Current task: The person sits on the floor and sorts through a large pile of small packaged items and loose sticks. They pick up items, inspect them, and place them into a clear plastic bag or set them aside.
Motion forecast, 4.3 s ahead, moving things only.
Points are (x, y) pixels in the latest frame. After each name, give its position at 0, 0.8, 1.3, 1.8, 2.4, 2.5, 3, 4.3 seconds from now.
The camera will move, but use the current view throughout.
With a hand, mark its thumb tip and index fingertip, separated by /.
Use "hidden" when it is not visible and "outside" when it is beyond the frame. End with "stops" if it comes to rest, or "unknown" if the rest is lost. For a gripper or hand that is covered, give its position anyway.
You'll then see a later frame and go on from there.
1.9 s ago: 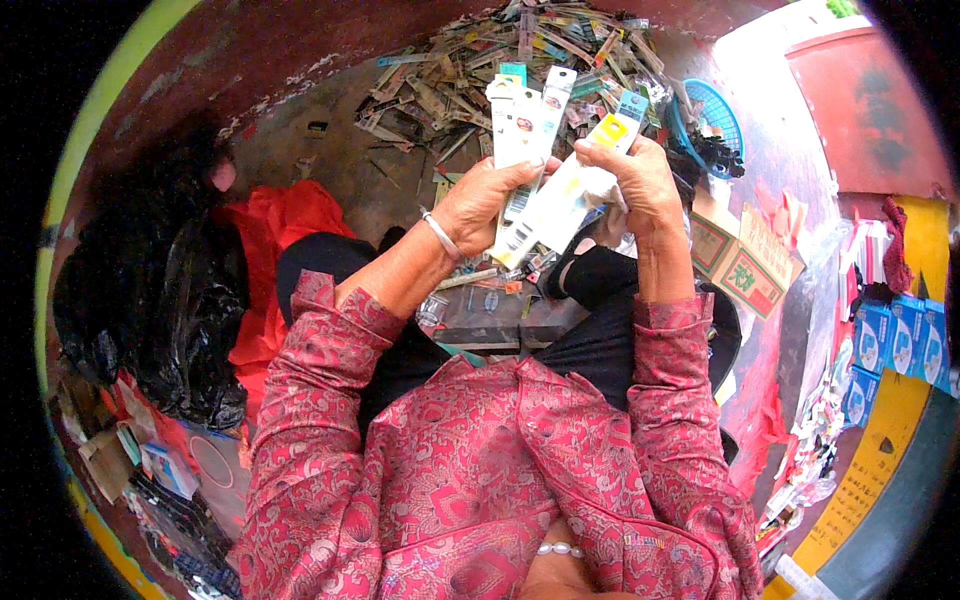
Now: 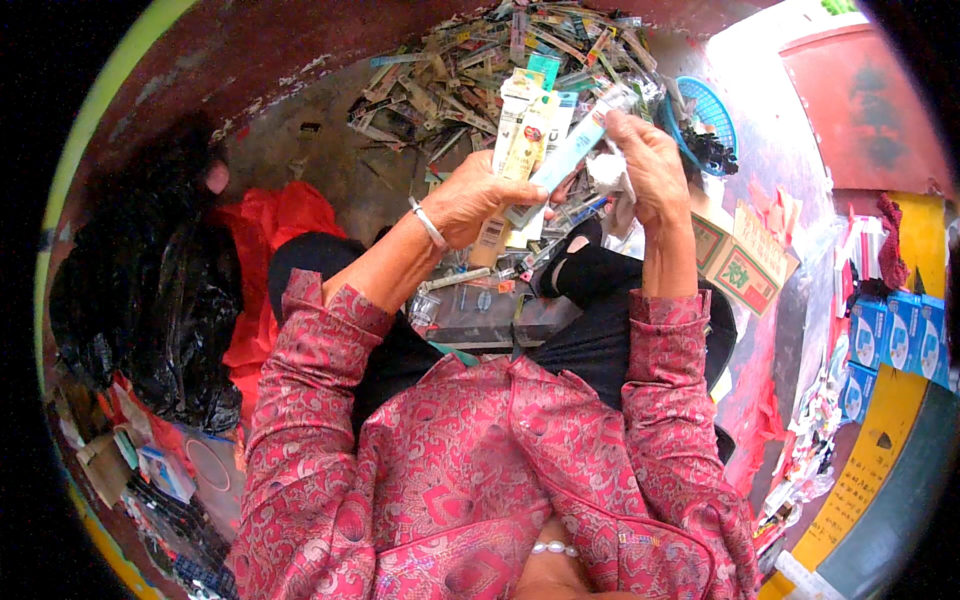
grey-white wiping rag: (610, 177) (634, 186) (624, 182) (620, 185) (614, 189) (645, 185) (621, 193) (626, 169)
left hand: (547, 193)/(555, 167) (542, 181)/(561, 184) (543, 154)/(560, 170) (553, 207)/(559, 179) (551, 181)/(558, 172) (547, 173)/(554, 177) (545, 180)/(544, 182) (552, 185)/(561, 184)
right hand: (618, 113)/(605, 118) (632, 126)/(607, 98) (614, 127)/(614, 126) (585, 113)/(597, 112) (603, 136)/(593, 139) (637, 128)/(627, 129) (594, 145)/(591, 155) (616, 124)/(610, 133)

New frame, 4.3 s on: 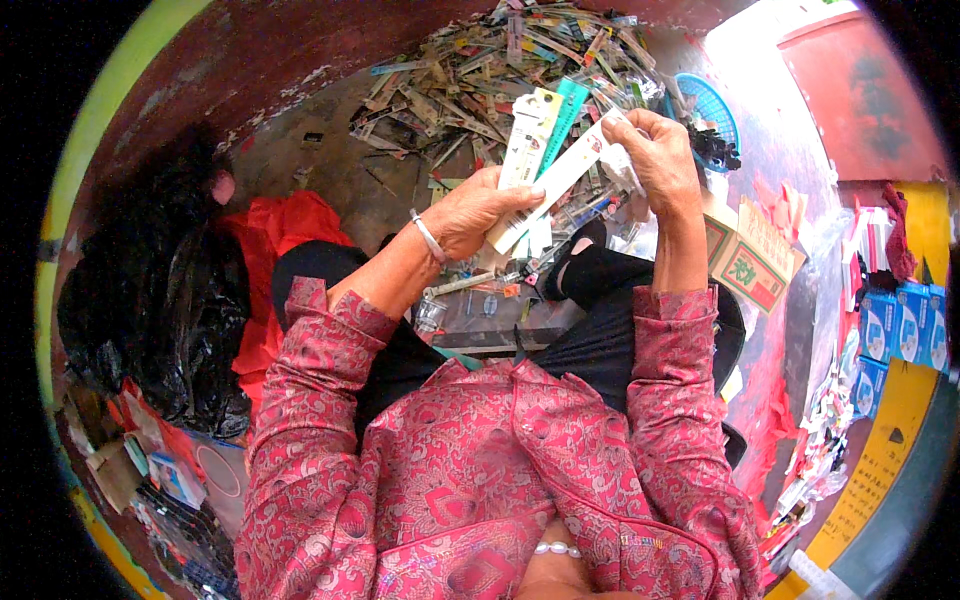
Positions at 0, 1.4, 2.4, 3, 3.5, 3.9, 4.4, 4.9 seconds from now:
bundle of packaged pen refills: (540, 162) (535, 161) (536, 163) (519, 169) (536, 181) (519, 165) (490, 134) (520, 160)
grey-white wiping rag: (621, 168) (631, 142) (598, 178) (621, 178) (597, 180) (553, 167) (588, 191) (553, 188)
left hand: (546, 187)/(557, 186) (543, 190)/(554, 178) (548, 180)/(559, 174) (531, 181)/(539, 173) (545, 206)/(548, 192) (535, 190)/(533, 174) (512, 168)/(502, 154) (528, 204)/(530, 192)
right hand: (608, 122)/(603, 132) (636, 102)/(645, 103) (588, 118)/(578, 127) (601, 125)/(597, 137) (579, 135)/(580, 147) (572, 120)/(589, 125) (571, 148)/(568, 169) (551, 158)/(554, 170)

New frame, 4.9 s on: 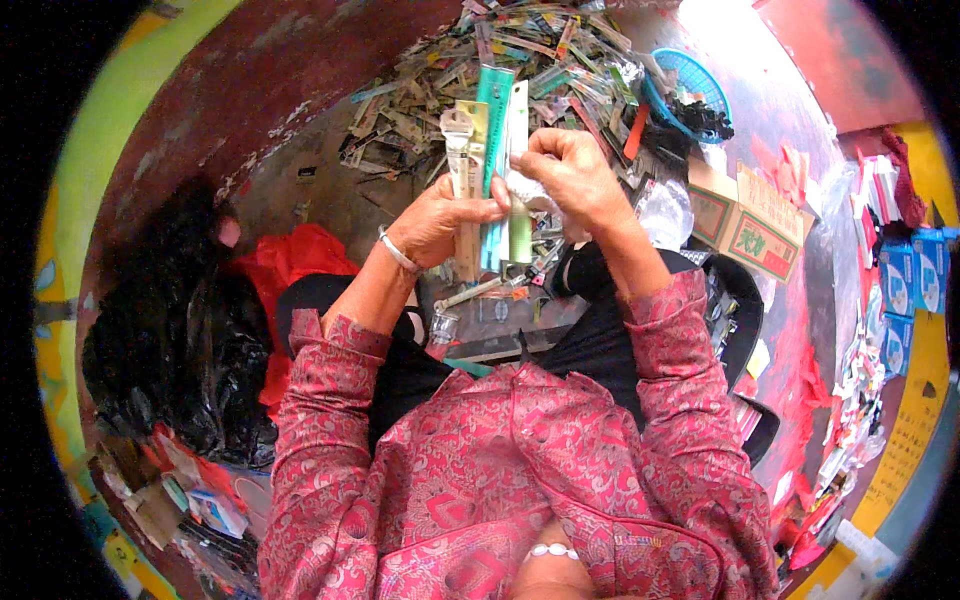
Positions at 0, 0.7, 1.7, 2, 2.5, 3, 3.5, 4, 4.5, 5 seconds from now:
bundle of packaged pen refills: (489, 168) (494, 176) (504, 167) (494, 158) (510, 178) (510, 178) (498, 167) (488, 150) (493, 175) (502, 168)
grey-white wiping rag: (528, 189) (524, 167) (521, 158) (623, 143) (583, 172) (596, 163) (517, 182) (581, 162) (603, 176) (539, 187)
left hand: (501, 210)/(503, 198) (525, 216)/(535, 199) (521, 198)/(530, 192) (502, 178)/(512, 172) (508, 173)/(539, 184) (487, 161)/(523, 164) (510, 177)/(520, 178) (504, 169)/(507, 171) (485, 158)/(512, 170) (507, 181)/(525, 184)
right hand: (521, 160)/(527, 171) (514, 137)/(533, 122) (543, 104)/(557, 97) (620, 86)/(611, 94) (562, 121)/(547, 114) (571, 111)/(563, 112) (522, 133)/(537, 132) (573, 107)/(566, 121) (566, 126)/(561, 125) (526, 165)/(513, 169)

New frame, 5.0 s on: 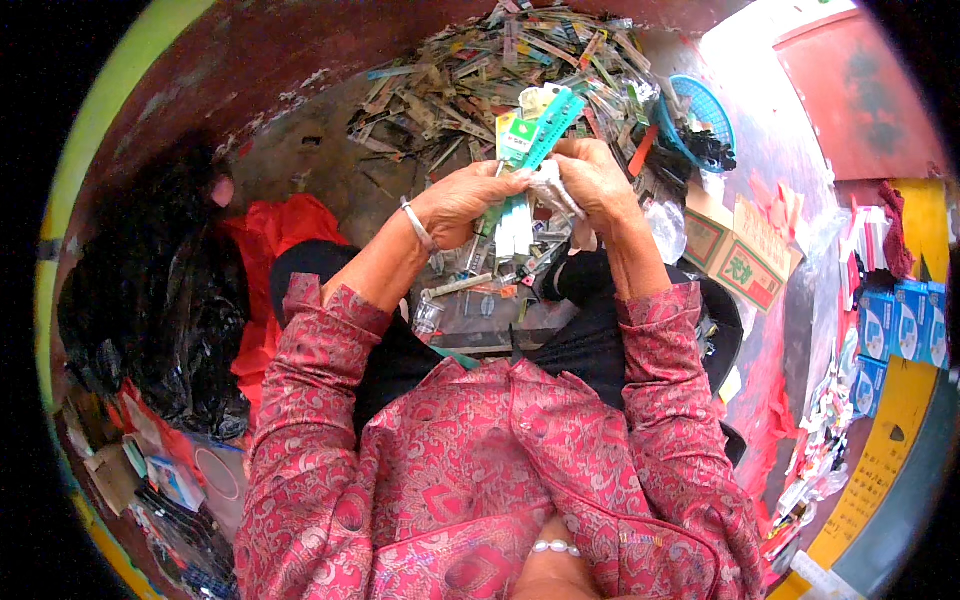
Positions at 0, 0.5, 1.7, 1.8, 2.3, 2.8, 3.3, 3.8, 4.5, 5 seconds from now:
bundle of packaged pen refills: (525, 162) (521, 163) (531, 168) (535, 167) (533, 149) (550, 151) (538, 163) (545, 155) (538, 149) (529, 168)
grey-white wiping rag: (555, 186) (556, 182) (521, 193) (564, 156) (584, 186) (588, 169) (589, 184) (593, 178) (649, 164) (573, 186)
left hand: (532, 174)/(546, 181) (539, 187)/(544, 194) (543, 191)/(554, 198) (539, 197)/(551, 203) (531, 168)/(551, 189) (544, 173)/(560, 202) (536, 196)/(535, 215) (540, 188)/(544, 212) (520, 165)/(527, 190) (547, 185)/(549, 196)
right hand: (547, 163)/(532, 165) (549, 139)/(558, 120) (551, 132)/(556, 114) (590, 111)/(600, 89) (576, 139)/(568, 142) (581, 132)/(582, 127) (572, 145)/(564, 123) (574, 134)/(569, 124) (647, 112)/(643, 119) (561, 145)/(557, 147)

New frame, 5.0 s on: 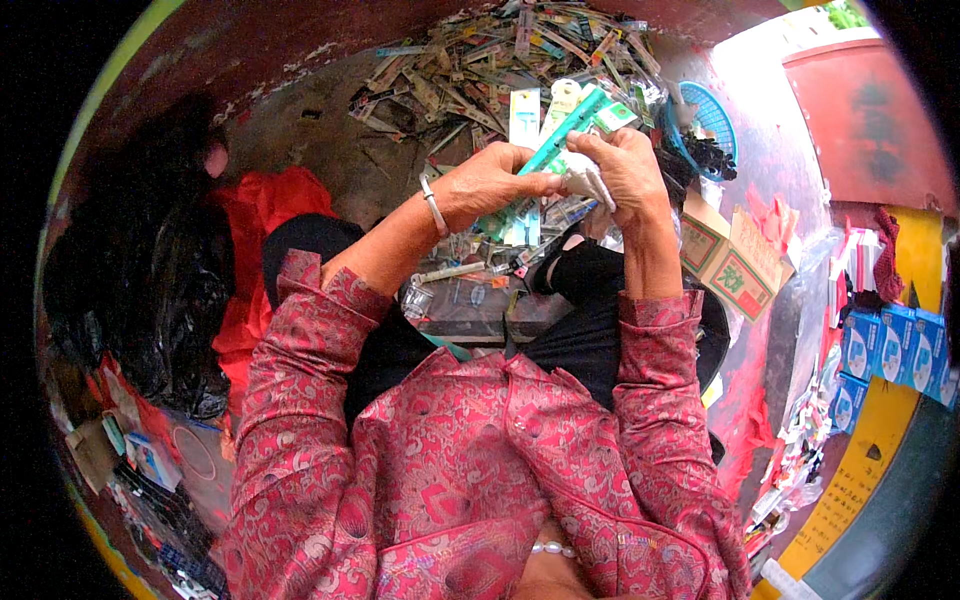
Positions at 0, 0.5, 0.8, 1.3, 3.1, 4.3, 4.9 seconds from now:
bundle of packaged pen refills: (543, 157) (548, 157) (540, 147) (532, 183) (534, 133) (562, 170) (538, 184)
grey-white wiping rag: (585, 180) (630, 177) (610, 175) (648, 155) (561, 198) (639, 129) (567, 210)
left hand: (560, 177)/(560, 188) (556, 159)/(566, 191) (553, 154)/(556, 181) (547, 176)/(545, 205) (542, 152)/(547, 170) (554, 192)/(553, 204) (519, 200)/(527, 199)
right hand: (577, 138)/(572, 140) (622, 127)/(612, 132) (611, 114)/(601, 116) (674, 129)/(675, 117) (560, 151)/(554, 161) (655, 106)/(660, 106) (539, 164)/(530, 164)

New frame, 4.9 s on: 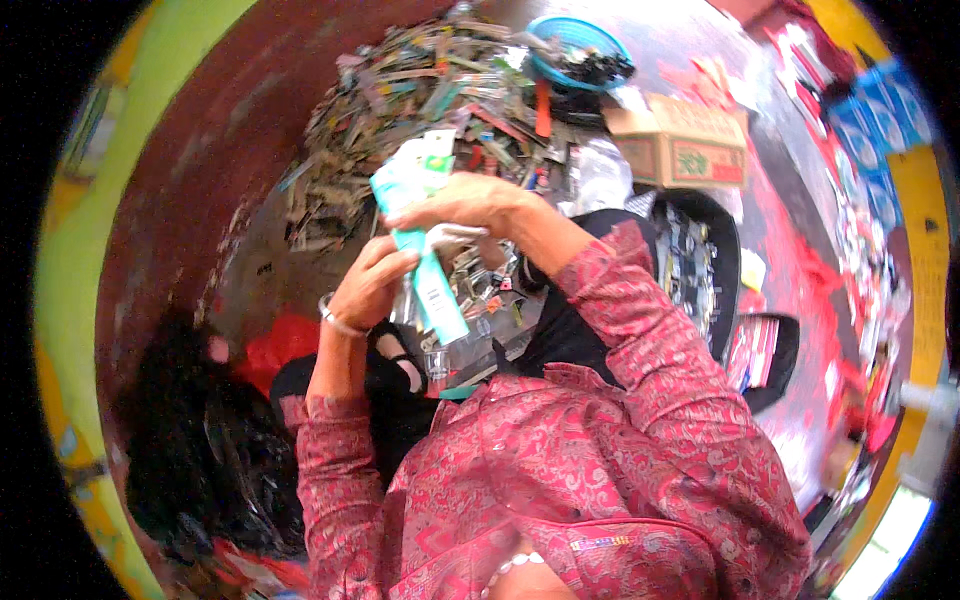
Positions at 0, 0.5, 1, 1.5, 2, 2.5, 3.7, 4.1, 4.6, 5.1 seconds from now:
bundle of packaged pen refills: (418, 232) (407, 205) (419, 184) (420, 218) (409, 233) (364, 158) (686, 128) (665, 216) (651, 222) (600, 221)
grey-white wiping rag: (454, 235) (421, 216) (433, 202) (470, 207) (472, 208) (388, 233) (694, 160) (655, 241) (648, 251) (642, 261)
clear plastic bag: (598, 177) (598, 177) (598, 177) (598, 177) (598, 177) (598, 177) (598, 177) (598, 177) (603, 205) (602, 201)
left hand: (412, 256)/(423, 248) (369, 233)/(377, 236) (387, 205)/(394, 192) (441, 254)/(450, 242) (413, 242)/(449, 233) (398, 257)/(396, 232) (458, 166)/(446, 141) (546, 203)/(563, 203) (586, 202)/(604, 198) (583, 195)/(599, 190)
right hand: (399, 222)/(403, 221) (393, 194)/(398, 183) (412, 169)/(416, 161) (403, 167)/(402, 175) (402, 162)/(385, 175) (357, 208)/(360, 194) (687, 114)/(678, 100) (660, 208)/(660, 207) (638, 215)/(642, 211) (603, 232)/(610, 228)

